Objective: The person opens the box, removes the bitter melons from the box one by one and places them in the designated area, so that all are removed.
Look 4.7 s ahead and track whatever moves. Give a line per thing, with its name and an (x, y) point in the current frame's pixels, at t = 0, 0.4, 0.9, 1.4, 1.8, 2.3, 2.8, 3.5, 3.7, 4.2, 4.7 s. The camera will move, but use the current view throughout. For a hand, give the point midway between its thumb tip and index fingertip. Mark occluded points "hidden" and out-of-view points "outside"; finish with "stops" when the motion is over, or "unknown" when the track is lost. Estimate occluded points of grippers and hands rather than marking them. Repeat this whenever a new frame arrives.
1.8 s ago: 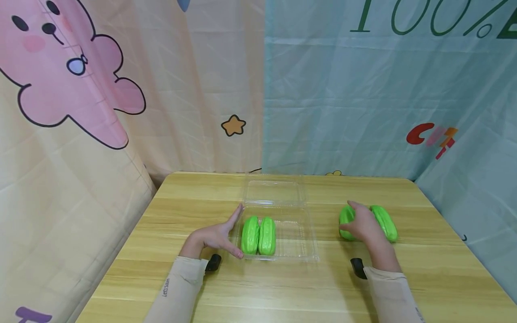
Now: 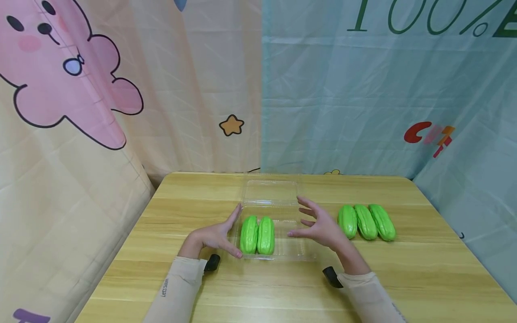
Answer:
green bitter melon: (266, 236) (266, 236) (266, 236) (266, 236) (266, 236) (265, 234) (264, 234) (265, 231) (267, 229) (276, 222) (294, 216)
right hand: (292, 215) (282, 221) (272, 228) (270, 229) (268, 231) (264, 231) (262, 233) (264, 228) (265, 225) (275, 218) (294, 212)

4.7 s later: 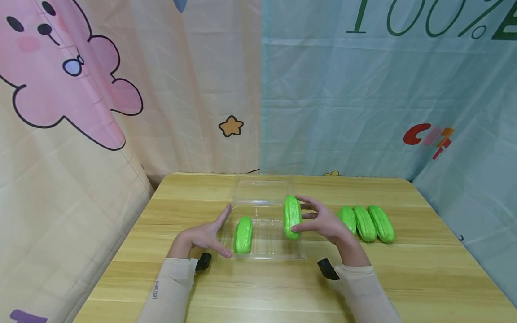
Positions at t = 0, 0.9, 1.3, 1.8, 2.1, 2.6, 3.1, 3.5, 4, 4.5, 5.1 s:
green bitter melon: (292, 217) (324, 222) (327, 222) (328, 223) (328, 224) (331, 229) stops
right hand: (292, 213) (324, 219) (327, 219) (327, 219) (329, 218) (326, 202) (315, 199) (298, 206) (277, 217) (262, 225) (247, 232)

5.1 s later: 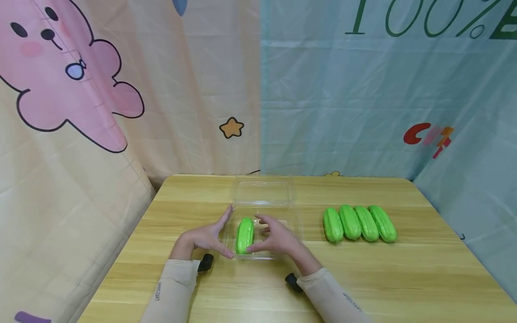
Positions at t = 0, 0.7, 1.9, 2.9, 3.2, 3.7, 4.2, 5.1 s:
green bitter melon: (245, 235) (245, 234) (253, 229) (296, 211) (310, 219) (317, 222) (314, 223) (317, 226)
right hand: (249, 233) (239, 234) (248, 228) (293, 213) (307, 217) (314, 221) (311, 222) (312, 201)

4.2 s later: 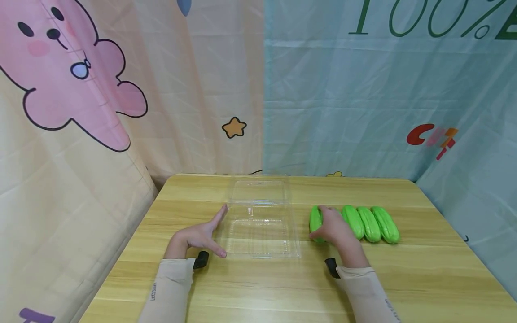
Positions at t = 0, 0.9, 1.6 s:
right hand: (313, 223) (314, 201) (318, 195)

